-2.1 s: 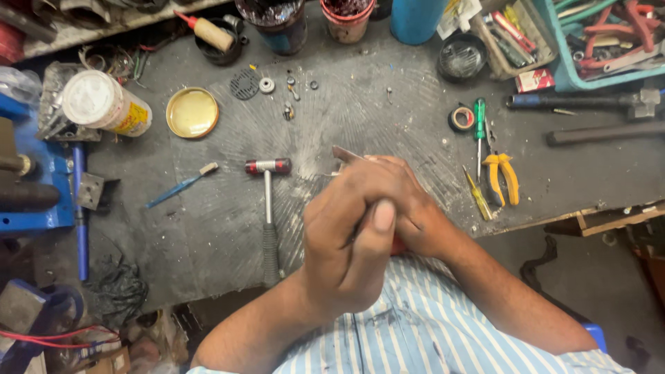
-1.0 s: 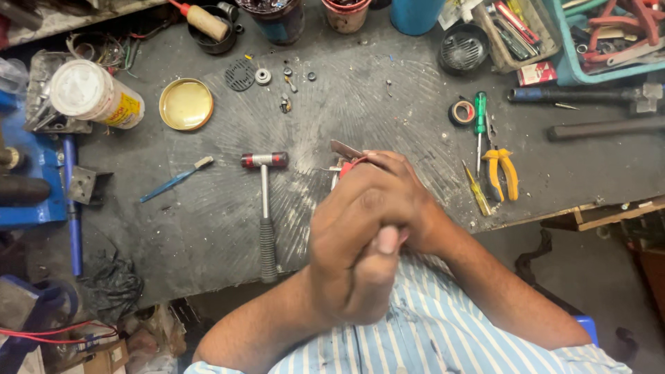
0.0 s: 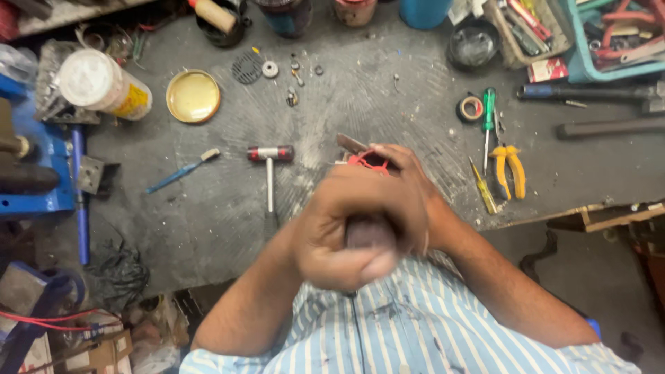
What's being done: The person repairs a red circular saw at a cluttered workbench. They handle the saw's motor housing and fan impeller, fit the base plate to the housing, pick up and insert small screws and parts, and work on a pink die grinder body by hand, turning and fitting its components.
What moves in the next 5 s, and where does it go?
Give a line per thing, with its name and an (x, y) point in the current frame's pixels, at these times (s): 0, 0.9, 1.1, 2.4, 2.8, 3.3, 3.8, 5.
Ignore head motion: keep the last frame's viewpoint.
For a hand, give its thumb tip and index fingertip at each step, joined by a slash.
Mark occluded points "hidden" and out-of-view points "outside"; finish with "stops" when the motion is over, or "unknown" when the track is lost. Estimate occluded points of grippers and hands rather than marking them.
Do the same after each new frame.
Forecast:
red circular saw: (368, 164) (373, 170) (374, 174) (374, 178) (375, 176) (359, 159) (374, 169) (372, 181)
left hand: (408, 252)/(415, 239) (433, 219)/(438, 215) (403, 262)/(406, 268) (426, 236)/(423, 237) (416, 240)/(418, 249) (393, 210)/(399, 225) (401, 201)/(400, 214) (400, 256)/(395, 257)
right hand: (372, 208)/(377, 149) (377, 209)/(378, 151) (374, 200)/(371, 152) (374, 210)/(377, 151) (371, 211)/(376, 151) (373, 209)/(377, 148) (368, 213)/(372, 152) (379, 195)/(375, 153)

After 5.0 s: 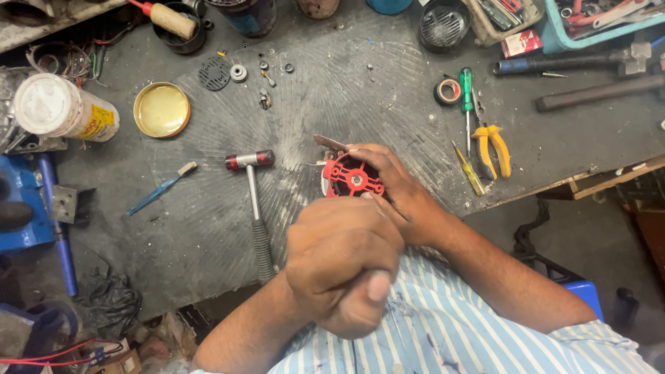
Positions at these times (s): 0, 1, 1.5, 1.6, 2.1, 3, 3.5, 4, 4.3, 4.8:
red circular saw: (353, 181) (349, 167) (349, 179) (350, 179) (354, 178) (387, 213) (384, 213) (374, 213) stops
long screwdriver with maroon-pink handle: hidden hidden hidden hidden hidden (432, 171) (417, 139) (435, 157) (422, 166) (444, 124)
left hand: (380, 269)/(377, 267) (370, 218)/(381, 213) (383, 263)/(389, 249) (378, 264)/(389, 252) (387, 285)/(367, 271) (438, 208)/(425, 123) (437, 163)/(419, 104) (439, 128)/(467, 113) (468, 168)/(431, 127) (421, 127)/(435, 80)
right hand: (362, 194)/(352, 151) (356, 205)/(353, 151) (362, 204)/(354, 159) (360, 205)/(352, 160) (359, 206)/(355, 150) (396, 181)/(387, 161) (385, 172)/(379, 160) (408, 169)/(410, 151) (424, 179)/(434, 164) (435, 154)/(532, 63)

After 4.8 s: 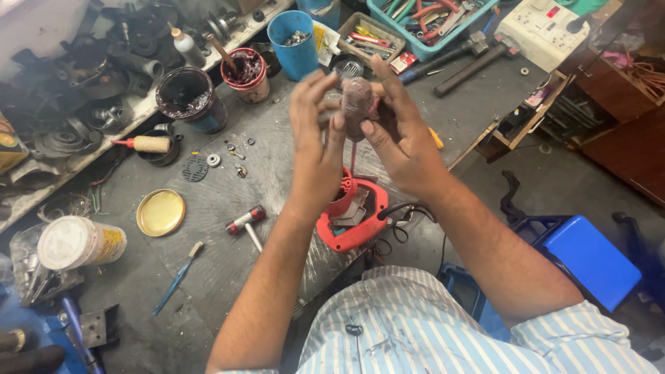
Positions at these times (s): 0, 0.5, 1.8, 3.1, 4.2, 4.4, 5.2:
long screwdriver with maroon-pink handle: (355, 112) (346, 110) (344, 134) (354, 134) (337, 158) (352, 153) hidden
left hand: (343, 119)/(339, 92) (354, 151)/(351, 143) (349, 169)/(352, 153) (352, 173)/(348, 158) (352, 177)/(352, 160) (355, 177)/(347, 160) (358, 163)/(353, 147)
right hand: (360, 131)/(378, 60) (328, 137)/(342, 68) (383, 150)/(325, 128) (353, 161)/(342, 153) (350, 167)/(337, 155) (352, 164)/(342, 153) (383, 92)/(376, 127)

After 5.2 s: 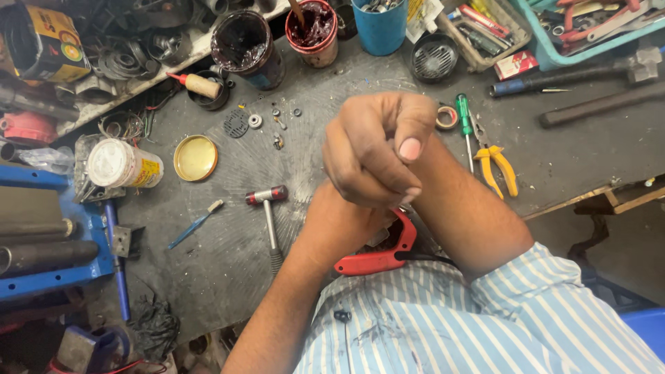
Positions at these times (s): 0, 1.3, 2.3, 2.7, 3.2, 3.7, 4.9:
red circular saw: (380, 241) (381, 241) (380, 243) (381, 240) (380, 240) (383, 239) (378, 210)
long screwdriver with maroon-pink handle: hidden hidden hidden hidden (395, 167) (403, 167) (410, 164)
left hand: (395, 199)/(397, 177) (396, 210)/(388, 201) (392, 203)/(384, 204) (388, 204)/(381, 202) (388, 203)/(383, 203) (390, 203)/(381, 202) (366, 237)/(330, 193)
right hand: (437, 170)/(412, 202) (450, 189)/(438, 207) (381, 156)/(370, 173) (352, 179)/(353, 191) (414, 197)/(399, 196) (365, 174)/(378, 160) (412, 144)/(431, 117)

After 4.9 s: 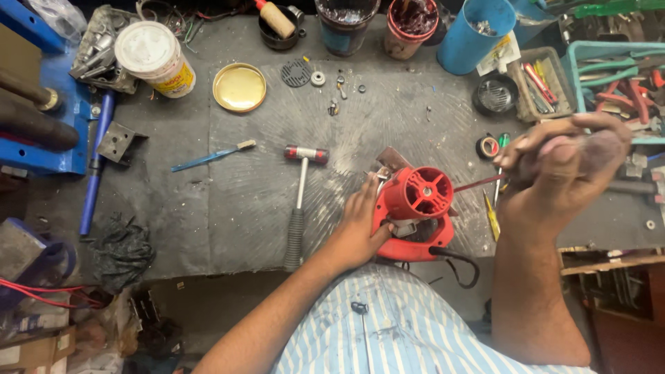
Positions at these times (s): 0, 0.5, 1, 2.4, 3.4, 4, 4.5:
red circular saw: (414, 208) (414, 236) (416, 228) (417, 224) (406, 234) stops
long screwdriver with maroon-pink handle: (540, 166) (560, 211) (506, 171) (438, 124) (449, 140) (461, 134) (459, 137)
left hand: (392, 229)/(371, 177) (386, 301)/(379, 228) (382, 290)/(380, 228) (380, 285)/(380, 226) (491, 141)/(501, 126) (513, 154)/(502, 130) (500, 149)/(509, 114)
right hand: (571, 149)/(573, 134) outside/(610, 203) (568, 171)/(558, 155) (471, 133)/(467, 94) (427, 174)/(425, 164) (434, 167)/(443, 150) (435, 162)/(458, 141)

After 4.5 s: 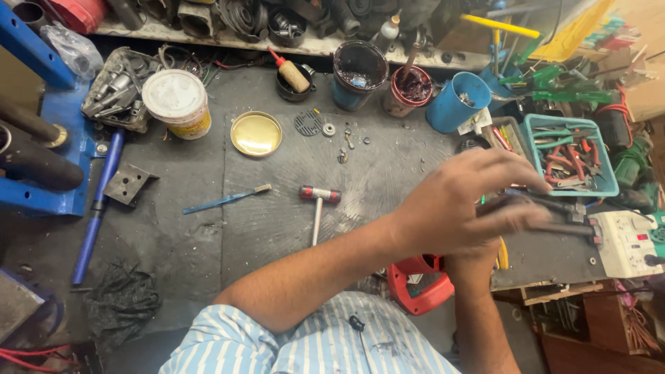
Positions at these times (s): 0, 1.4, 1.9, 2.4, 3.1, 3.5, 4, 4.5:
long screwdriver with maroon-pink handle: (499, 208) (501, 216) (504, 214) (502, 213) (509, 215) (506, 210) (507, 230) (508, 211)
left hand: (537, 222)/(536, 194) (539, 255)/(544, 219) (537, 252)/(545, 206) (536, 245)/(540, 199) (535, 214)/(527, 206) (526, 216)/(522, 211) (536, 247)/(528, 230) (527, 227)/(523, 217)
right hand: (446, 214)/(465, 198) (446, 213)/(469, 187) (446, 215)/(468, 186) (441, 215)/(460, 188) (476, 215)/(460, 195) (435, 226)/(443, 206) (422, 244)/(429, 216) (403, 251)/(417, 219)

